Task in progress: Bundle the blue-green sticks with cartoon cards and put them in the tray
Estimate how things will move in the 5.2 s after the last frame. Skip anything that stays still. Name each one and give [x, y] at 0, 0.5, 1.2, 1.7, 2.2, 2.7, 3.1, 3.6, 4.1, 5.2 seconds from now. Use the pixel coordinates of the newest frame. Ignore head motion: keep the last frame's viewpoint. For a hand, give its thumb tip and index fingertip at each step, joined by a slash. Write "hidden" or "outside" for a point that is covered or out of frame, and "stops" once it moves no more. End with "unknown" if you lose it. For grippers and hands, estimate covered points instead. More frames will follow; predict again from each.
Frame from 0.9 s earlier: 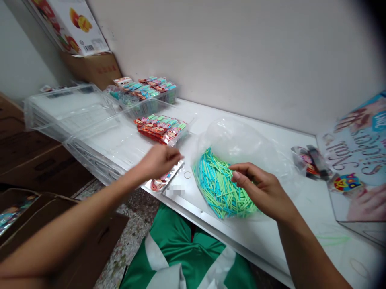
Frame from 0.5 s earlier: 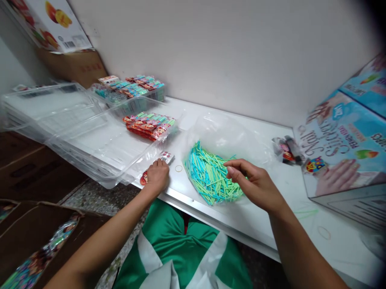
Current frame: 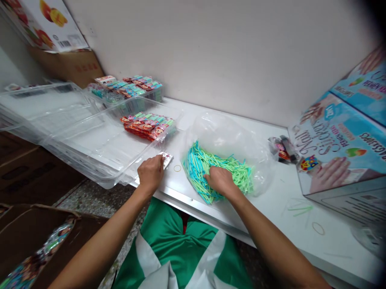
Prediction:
cartoon card packet with red-haired girl: [161, 162] [167, 146] [209, 144] [202, 149] [190, 164] [200, 184] [199, 186] [190, 187] [186, 184] [188, 209]
small bunch of blue-green sticks: hidden [211, 158] [211, 160] [207, 164] [216, 157] [219, 156] [215, 164] [208, 165] [205, 169] [196, 189]
left hand: [163, 160]/[161, 159] [170, 146]/[172, 141] [208, 140]/[209, 142] [203, 148]/[200, 148] [194, 149]/[192, 148] [207, 168]/[210, 171] [204, 169]/[207, 170] [205, 174]/[205, 174] [201, 176]/[199, 181] [203, 180]/[203, 186]
right hand: [206, 175]/[211, 176] [209, 160]/[212, 164] [212, 164]/[214, 169] [207, 170]/[209, 174] [213, 159]/[211, 165] [221, 148]/[217, 151] [224, 151]/[220, 154] [208, 171]/[214, 176] [210, 175]/[216, 180] [200, 169]/[194, 165]

